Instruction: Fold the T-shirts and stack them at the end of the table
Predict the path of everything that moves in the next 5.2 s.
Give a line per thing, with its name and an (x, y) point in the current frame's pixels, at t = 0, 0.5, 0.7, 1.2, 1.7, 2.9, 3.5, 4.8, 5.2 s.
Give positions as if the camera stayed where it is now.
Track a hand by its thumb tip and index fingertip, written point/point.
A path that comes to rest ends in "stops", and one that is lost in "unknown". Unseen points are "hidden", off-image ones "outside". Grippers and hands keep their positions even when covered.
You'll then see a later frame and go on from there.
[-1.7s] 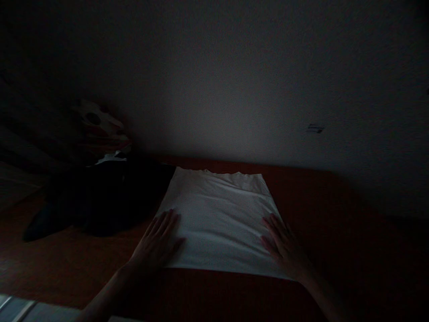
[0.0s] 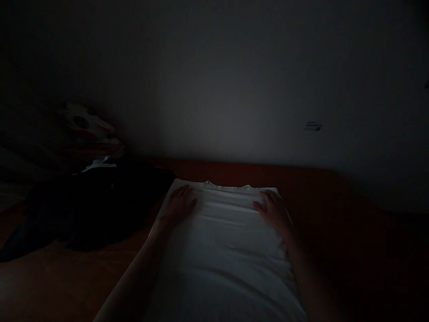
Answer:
folded white T-shirt: (223, 245) (224, 246) (224, 246) (223, 246) (222, 245) (220, 253) (218, 257) (274, 237) (274, 240)
left hand: (193, 199)/(192, 189) (215, 200)/(213, 187) (213, 200)/(213, 190) (210, 199)/(209, 188) (204, 198)/(198, 187) (175, 224)/(178, 209) (142, 210)/(143, 205) unknown
right hand: (255, 202)/(258, 193) (232, 202)/(236, 191) (235, 200)/(239, 191) (237, 200)/(242, 191) (240, 205)/(247, 192) (261, 230)/(264, 216) (212, 255)/(210, 221) (250, 203)/(267, 201) (243, 211)/(256, 199)

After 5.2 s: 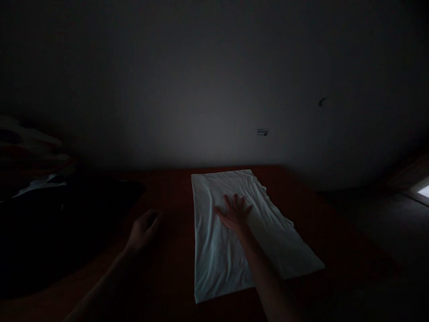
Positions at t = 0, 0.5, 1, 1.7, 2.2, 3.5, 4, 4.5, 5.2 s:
folded white T-shirt: (240, 225) (242, 220) (263, 217) (266, 216) (264, 216) (223, 227) stops
black T-shirt with white trim and red print: (44, 219) (44, 219) (44, 219) (44, 219) (44, 219) (44, 219) (44, 219) (49, 229) (157, 225)
left hand: (164, 216)/(163, 216) (172, 225)/(171, 217) (170, 222)/(170, 216) (171, 220)/(173, 216) (170, 220)/(172, 217) (155, 218)/(156, 216) (87, 226)/(69, 214) (7, 232)/(19, 230) (177, 235)/(180, 227)
right hand: (214, 208)/(226, 197) (228, 203)/(237, 195) (249, 203)/(256, 195) (251, 205)/(257, 194) (249, 204)/(254, 194) (189, 217)/(195, 217) (189, 220)/(193, 218) (189, 220)/(192, 220) (189, 219)/(197, 205)

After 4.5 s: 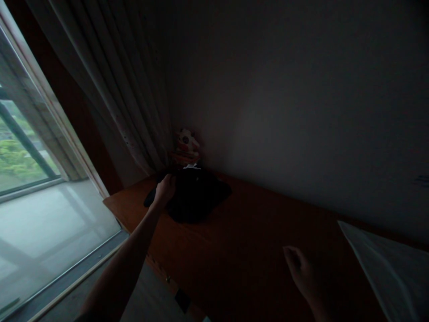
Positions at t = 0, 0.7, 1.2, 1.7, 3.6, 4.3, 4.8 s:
black T-shirt with white trim and red print: (186, 186) (257, 229) (275, 239) (274, 243) (259, 244) (264, 267) (265, 252)
left hand: (174, 177)/(176, 179) (276, 257)/(280, 250) (250, 227)/(245, 209) (244, 214)/(241, 216) (235, 205)/(229, 201) (245, 220)/(244, 213) (223, 202)/(223, 200)
right hand: (285, 248)/(283, 250) (288, 247)/(296, 235) (327, 256)/(327, 247) (321, 251)/(324, 248) (304, 249)/(304, 242) (297, 248)/(298, 251) (350, 267)/(356, 265)

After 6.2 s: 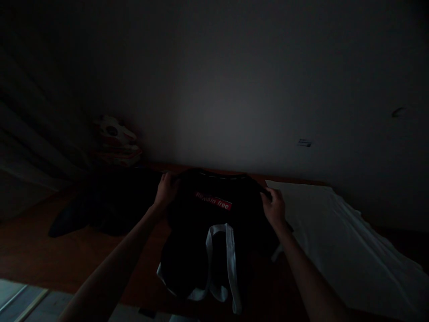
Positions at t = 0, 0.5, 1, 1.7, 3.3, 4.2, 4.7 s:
black T-shirt with white trim and red print: (214, 228) (217, 241) (218, 231) (215, 222) (223, 213) (228, 215) (224, 218)
left hand: (178, 184)/(178, 179) (158, 218)/(168, 212) (180, 181)/(180, 176) (195, 234)/(196, 218) (198, 228)/(195, 231) (172, 208)/(174, 209) (187, 246)/(181, 235)
right hand: (261, 196)/(260, 192) (278, 234)/(271, 230) (267, 192)/(267, 189) (260, 230)/(257, 220) unknown

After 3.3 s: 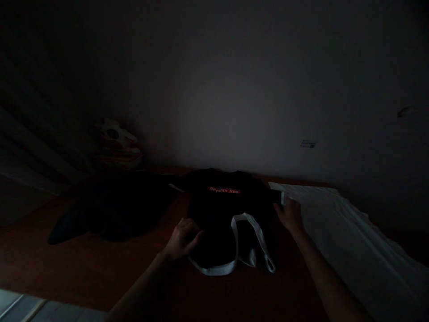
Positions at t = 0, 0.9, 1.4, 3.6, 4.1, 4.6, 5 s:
black T-shirt with white trim and red print: (227, 217) (232, 220) (227, 223) (224, 244) stops
left hand: (201, 233)/(198, 236) (174, 213)/(176, 213) (190, 252)/(184, 241) unknown

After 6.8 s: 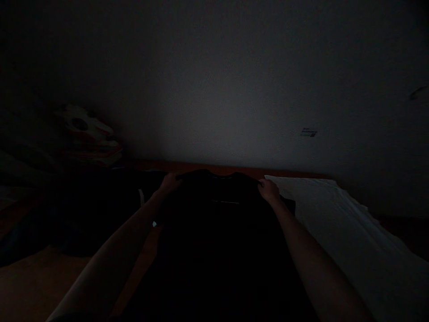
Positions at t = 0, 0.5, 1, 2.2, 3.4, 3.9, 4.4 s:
black T-shirt with white trim and red print: (221, 243) (223, 256) (221, 239) (223, 248) (220, 222) (221, 215) (220, 248)
left hand: (182, 179)/(183, 177) (156, 216)/(165, 214) (185, 162)/(182, 156) (155, 271)/(153, 271) (133, 243)/(145, 223) (162, 250)/(165, 234) (141, 280)/(151, 262)
right hand: (259, 184)/(256, 182) (283, 230)/(280, 225) (256, 178)/(258, 167) (293, 267)/(297, 268) (326, 266)/(308, 248) (282, 257)/(285, 238) outside/(301, 295)

